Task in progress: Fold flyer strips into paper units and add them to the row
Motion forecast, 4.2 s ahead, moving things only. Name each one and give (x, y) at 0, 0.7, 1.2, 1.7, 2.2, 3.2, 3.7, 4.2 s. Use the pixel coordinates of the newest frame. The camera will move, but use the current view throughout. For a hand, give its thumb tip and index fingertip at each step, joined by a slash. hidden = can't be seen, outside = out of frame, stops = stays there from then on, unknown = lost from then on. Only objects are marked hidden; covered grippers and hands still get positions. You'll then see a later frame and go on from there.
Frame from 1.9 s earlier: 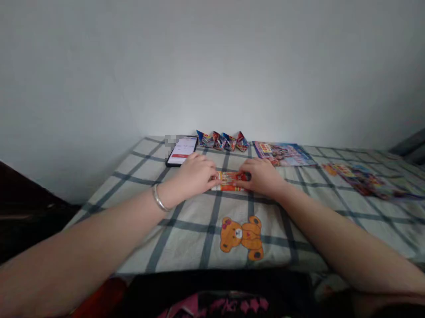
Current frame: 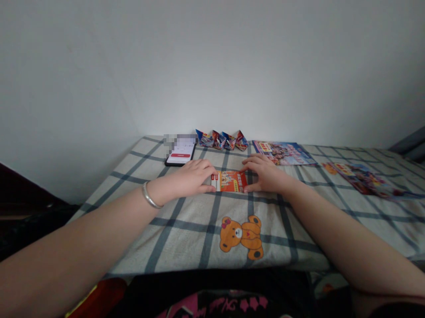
red-orange printed flyer strip: (229, 181) (227, 173) (228, 174) (228, 174) (228, 173) (232, 172) (229, 162) (228, 167)
left hand: (214, 189)/(213, 176) (218, 182)/(224, 183) (214, 181)/(221, 184) (206, 180)/(210, 186) (209, 181)/(209, 184) (216, 177)/(219, 155) (219, 176)/(222, 172) (220, 183)/(225, 179)
right hand: (243, 192)/(241, 173) (235, 183)/(227, 184) (241, 185)/(235, 187) (252, 183)/(246, 187) (252, 184)/(247, 187) (246, 175)/(239, 152) (250, 167)/(243, 166) (249, 170)/(243, 172)

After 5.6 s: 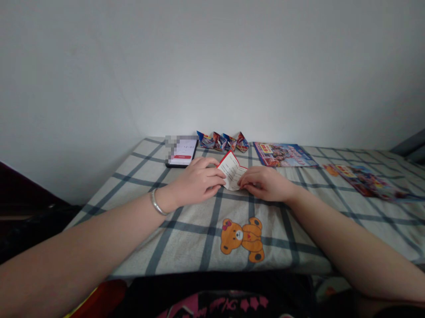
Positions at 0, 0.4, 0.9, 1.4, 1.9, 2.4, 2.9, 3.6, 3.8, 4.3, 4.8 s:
left hand: (219, 185)/(225, 186) (220, 192)/(227, 192) (220, 192)/(227, 194) (221, 194)/(228, 196) (222, 193)/(231, 190) (223, 193)/(231, 194) (223, 193)/(232, 192) (223, 194)/(229, 190) stops
right hand: (247, 187)/(240, 192) (248, 186)/(241, 187) (240, 177)/(242, 179) (238, 176)/(240, 179) (238, 176)/(241, 178) (238, 177)/(241, 177) (241, 183)/(238, 181) (239, 181)/(233, 179) (240, 183)/(233, 186) (239, 187)/(233, 190) (247, 182)/(241, 184)

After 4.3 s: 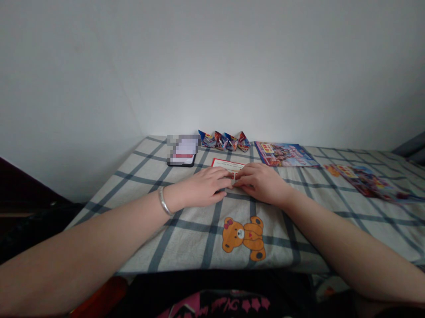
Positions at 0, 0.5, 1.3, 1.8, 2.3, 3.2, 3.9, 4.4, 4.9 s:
red-orange printed flyer strip: (231, 172) (232, 172) (232, 172) (232, 172) (232, 172) (226, 169) (230, 164) (231, 162) (231, 166)
left hand: (224, 193)/(229, 189) (224, 193)/(230, 190) (223, 195)/(228, 192) (224, 197)/(228, 193) (226, 195)/(231, 182) (223, 182)/(223, 181) (223, 174)/(227, 164) (223, 171)/(220, 161) (217, 166)/(212, 145)
right hand: (241, 186)/(234, 189) (248, 181)/(242, 183) (256, 175)/(251, 174) (258, 175)/(252, 175) (255, 173)/(256, 170) (239, 180)/(235, 176) (242, 173)/(241, 156) (244, 168)/(241, 164) (246, 171)/(244, 171)

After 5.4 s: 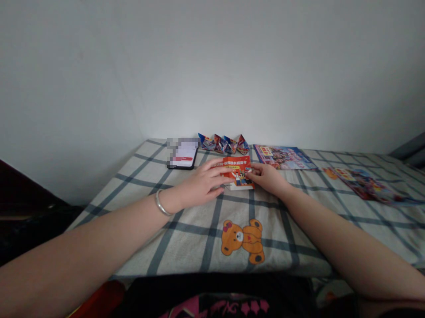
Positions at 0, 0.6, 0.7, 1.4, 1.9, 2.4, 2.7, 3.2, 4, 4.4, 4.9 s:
left hand: (222, 188)/(234, 182) (224, 195)/(232, 187) (223, 195)/(231, 186) (221, 194)/(231, 196) (220, 195)/(230, 199) (221, 195)/(229, 199) (221, 197)/(229, 199) (222, 199)/(233, 195) stops
right hand: (245, 175)/(241, 170) (249, 175)/(243, 177) (251, 177)/(242, 176) (250, 187)/(243, 190) (246, 184)/(244, 186) (240, 180)/(241, 182) (240, 180)/(242, 181) (240, 180)/(241, 179) (242, 183)/(234, 178) stops

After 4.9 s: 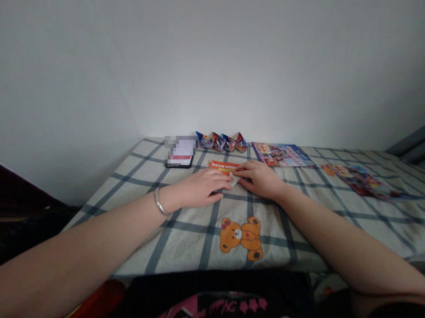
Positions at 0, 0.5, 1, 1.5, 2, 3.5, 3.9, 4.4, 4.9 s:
left hand: (221, 196)/(231, 190) (222, 198)/(231, 189) (223, 198)/(230, 189) (222, 196)/(230, 190) (223, 196)/(230, 191) (222, 194)/(227, 193) (220, 193)/(227, 191) (221, 193)/(228, 186) (218, 189)/(226, 182)
right hand: (239, 181)/(232, 175) (239, 180)/(233, 175) (237, 187)/(232, 189) (244, 183)/(238, 185) (251, 176)/(247, 177) (252, 172)/(246, 166) (251, 172)/(245, 169) (247, 179)/(239, 179) (243, 181)/(235, 181)

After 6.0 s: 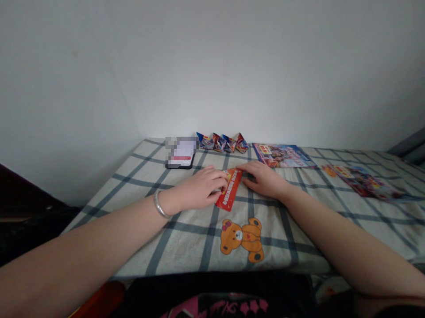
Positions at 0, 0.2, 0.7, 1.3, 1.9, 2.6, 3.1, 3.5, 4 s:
red-orange printed flyer strip: (228, 188) (226, 188) (227, 189) (223, 179) (224, 183) (228, 182) (228, 182) (228, 183) (229, 186)
left hand: (220, 192)/(224, 192) (217, 183)/(222, 178) (223, 197)/(226, 184) (214, 179)/(214, 178) (217, 185)/(217, 186) (224, 196)/(226, 186) (223, 192)/(224, 187) (221, 186)/(222, 186) (223, 188)/(222, 187)
right hand: (244, 180)/(235, 169) (244, 180)/(236, 169) (244, 180)/(236, 173) (241, 186)/(233, 175) (237, 189)/(234, 189) (240, 188)/(240, 191) (238, 194)/(233, 186) (238, 187)/(236, 188) (238, 186)/(237, 186)

